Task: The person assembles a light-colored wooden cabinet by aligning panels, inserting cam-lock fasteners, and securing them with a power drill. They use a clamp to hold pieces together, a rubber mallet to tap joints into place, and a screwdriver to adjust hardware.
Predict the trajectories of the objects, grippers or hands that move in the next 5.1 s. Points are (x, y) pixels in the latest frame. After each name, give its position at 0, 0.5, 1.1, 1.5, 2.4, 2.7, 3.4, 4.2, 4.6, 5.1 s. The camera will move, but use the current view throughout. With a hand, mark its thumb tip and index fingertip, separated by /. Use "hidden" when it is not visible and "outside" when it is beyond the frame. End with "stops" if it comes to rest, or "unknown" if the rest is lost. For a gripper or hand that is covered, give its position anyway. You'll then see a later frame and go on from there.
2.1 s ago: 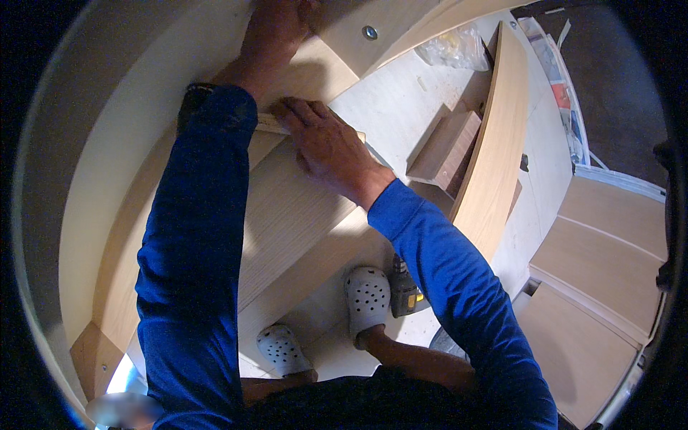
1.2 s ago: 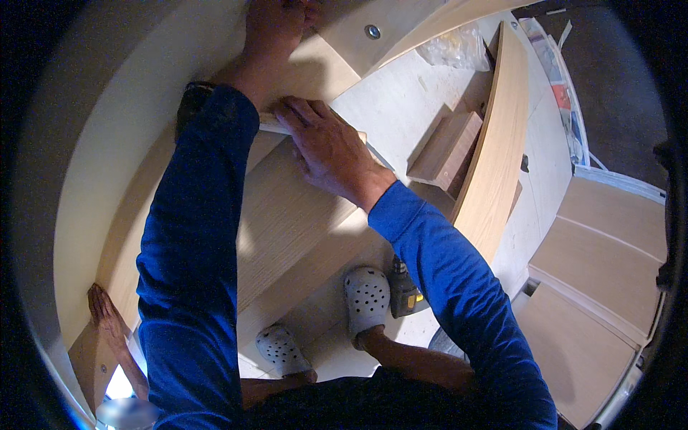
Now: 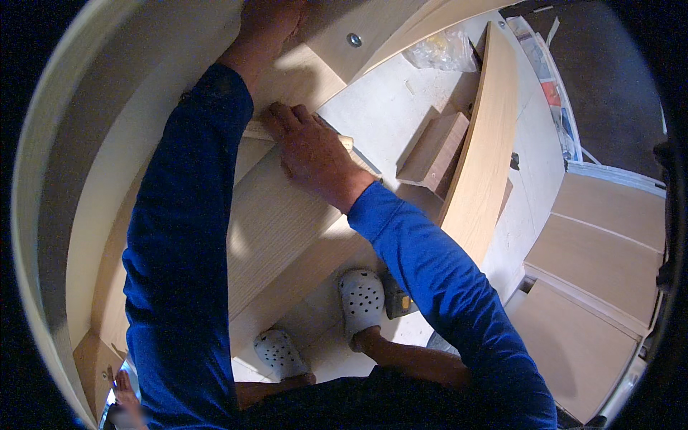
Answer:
left hand: outside (290, 2)/(295, 11) (300, 6)/(298, 10) (255, 53)/(267, 55) (156, 343)/(153, 337) (134, 335)/(134, 331) (110, 318)/(106, 312) (114, 310)/(109, 304) stops
right hand: (289, 151)/(268, 116) (289, 149)/(267, 116) (289, 149)/(269, 118) (291, 148)/(273, 114) (311, 101)/(291, 79) (317, 165)/(289, 129) (386, 315)/(386, 294) (361, 336)/(370, 312) (360, 339)/(371, 311) (361, 335)/(373, 307)

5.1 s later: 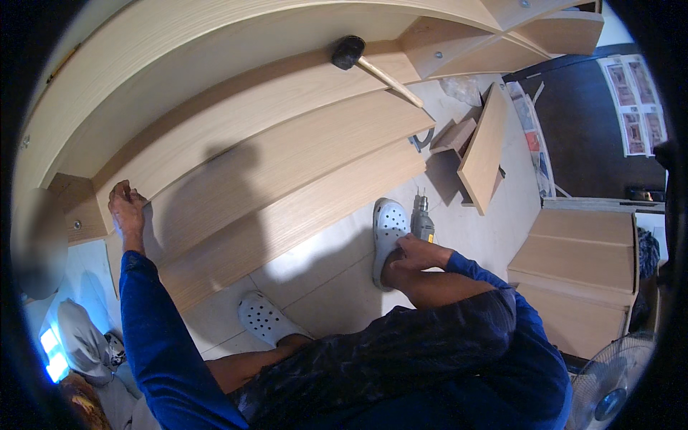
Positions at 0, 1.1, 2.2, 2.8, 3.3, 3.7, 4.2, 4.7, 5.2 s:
gray and yellow corded power drill: (423, 225) (423, 225) (427, 235) (426, 236) (428, 231) (443, 233) (309, 110) (162, 117) (141, 113)
left hand: (130, 192)/(126, 183) (141, 177)/(135, 167) (108, 172)/(94, 172) (113, 172)/(107, 170) (143, 171)/(142, 176) (145, 181)/(147, 182) (190, 155)/(187, 163) (136, 153)/(162, 137) (105, 125)/(128, 117)
right hand: (393, 266)/(401, 249) (437, 243)/(446, 231) (426, 265)/(436, 242) (428, 262)/(436, 243) (443, 260)/(448, 237) (470, 252)/(469, 231) (369, 115)/(349, 135) (167, 115)/(161, 151) (145, 107)/(146, 120)

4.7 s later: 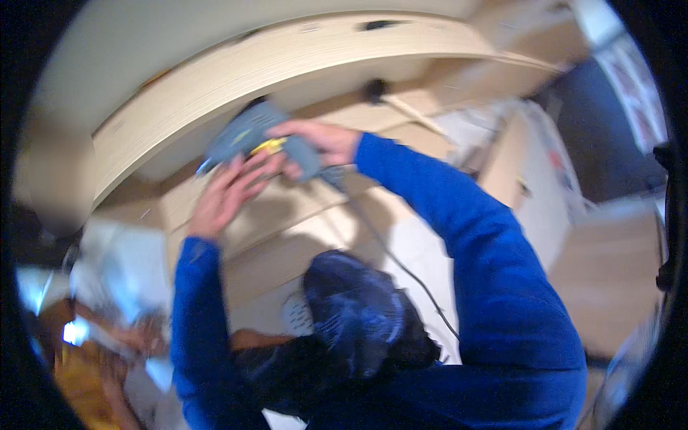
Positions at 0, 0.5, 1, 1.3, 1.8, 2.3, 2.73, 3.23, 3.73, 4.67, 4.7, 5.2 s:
gray and yellow corded power drill: (256, 133) (227, 131) (232, 115) (223, 121) (219, 130) (219, 134) stops
left hand: (235, 156)/(253, 149) (198, 134)/(216, 133) (202, 112)/(219, 110) (204, 111)/(218, 110) (191, 128)/(201, 126) (194, 136)/(206, 131) (196, 134)/(210, 136) (190, 136)/(206, 139) stops
right hand: (272, 129)/(261, 155) (241, 124)/(237, 136) (235, 104)/(239, 117) (225, 130)/(242, 118) (265, 126)/(234, 148) (233, 124)/(225, 139) (234, 126)/(227, 142) (228, 131)/(218, 146) (226, 130)/(220, 144) (227, 135)/(218, 151) stops

